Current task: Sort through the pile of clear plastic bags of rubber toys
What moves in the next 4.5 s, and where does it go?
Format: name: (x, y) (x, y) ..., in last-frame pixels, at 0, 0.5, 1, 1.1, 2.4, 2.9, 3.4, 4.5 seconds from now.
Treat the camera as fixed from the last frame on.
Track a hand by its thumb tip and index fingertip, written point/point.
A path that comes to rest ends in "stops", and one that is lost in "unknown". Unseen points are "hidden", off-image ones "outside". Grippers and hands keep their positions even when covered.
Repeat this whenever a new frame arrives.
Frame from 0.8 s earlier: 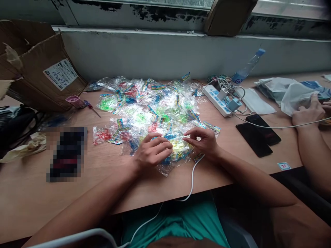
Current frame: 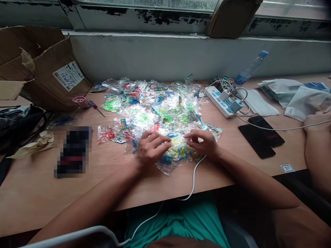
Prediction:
clear bag with yellow rubber toy: (178, 145) (178, 147) (177, 149) (178, 148) (191, 144) (190, 142) (190, 142) (188, 145)
left hand: (169, 143)/(171, 146) (169, 146)/(176, 143) (171, 148)/(173, 149) (171, 148)/(174, 149) (175, 154)/(177, 142) (175, 159)/(174, 149) (172, 149)/(175, 142) (172, 149)/(174, 142)
right hand: (186, 142)/(184, 140) (186, 141)/(194, 147) (183, 147)/(188, 152) (183, 145)/(186, 150) (199, 125)/(206, 129) (203, 118)/(211, 123) (192, 129)/(193, 129) (188, 136)/(185, 135)

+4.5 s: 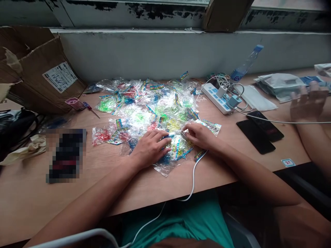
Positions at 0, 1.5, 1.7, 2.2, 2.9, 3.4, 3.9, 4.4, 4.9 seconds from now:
clear bag with yellow rubber toy: (186, 143) (183, 136) stops
left hand: (170, 148)/(171, 141) (167, 155)/(172, 137) (153, 166)/(151, 139) (154, 165)/(144, 132) (159, 160)/(153, 130) (158, 159)/(153, 130) (157, 156)/(153, 131) (157, 156)/(153, 132) unknown
right hand: (186, 134)/(182, 133) (180, 142)/(180, 117) (183, 140)/(184, 112) (184, 144)/(184, 116) (181, 145)/(182, 118) (181, 145)/(182, 119) unknown

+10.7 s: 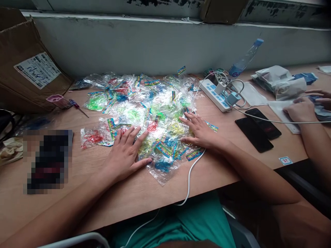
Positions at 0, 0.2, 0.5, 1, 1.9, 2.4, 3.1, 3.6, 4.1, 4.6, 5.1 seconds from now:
clear bag with yellow rubber toy: (146, 147) (146, 147) (147, 148) (149, 151) (151, 155) (150, 152) (151, 151) (150, 150) (148, 149) stops
clear bag with blue rubber toy: (163, 166) (163, 166) (163, 166) (164, 174) (166, 178) stops
left hand: (151, 158)/(148, 133) (151, 158)/(148, 133) (151, 159)/(149, 133) (152, 166)/(147, 132) (151, 161)/(144, 131) (150, 158)/(144, 131) (150, 157)/(144, 132) (149, 157)/(143, 133) (149, 156)/(143, 133) (150, 155)/(142, 129) (149, 155)/(141, 128)

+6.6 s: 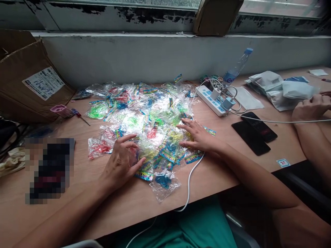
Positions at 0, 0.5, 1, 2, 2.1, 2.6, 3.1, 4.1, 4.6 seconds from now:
clear bag with yellow rubber toy: (177, 139) (177, 139) (177, 139) (184, 147) (185, 150) (185, 147) (187, 147) (190, 149) (190, 149)
clear bag with yellow rubber toy: (148, 156) (149, 159) (149, 160) (150, 160) (150, 162) (149, 162) (148, 160) (149, 163) (149, 163)
left hand: (142, 156)/(138, 148) (143, 158)/(145, 155) (144, 159)/(146, 149) (155, 173)/(151, 143) (155, 174)/(150, 143) (154, 174)/(149, 144) (151, 167)/(142, 138) (135, 198)/(124, 167) (133, 193)/(119, 164)
right hand: (180, 144)/(176, 128) (180, 144)/(177, 128) (181, 144)/(177, 128) (185, 134)/(182, 119) (182, 140)/(178, 122) (179, 140)/(174, 126) (182, 135)/(178, 126) (203, 164)/(205, 133) (204, 164)/(208, 141)

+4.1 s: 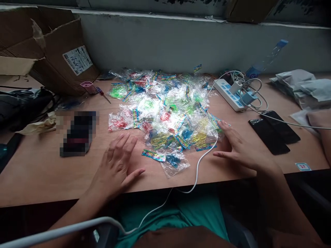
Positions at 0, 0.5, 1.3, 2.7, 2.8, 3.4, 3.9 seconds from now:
left hand: (144, 167)/(137, 138) (142, 164)/(132, 138) (141, 164)/(132, 138) (140, 163)/(133, 139) stops
right hand: (211, 152)/(217, 122) (211, 153)/(218, 132) (212, 150)/(229, 131) unknown

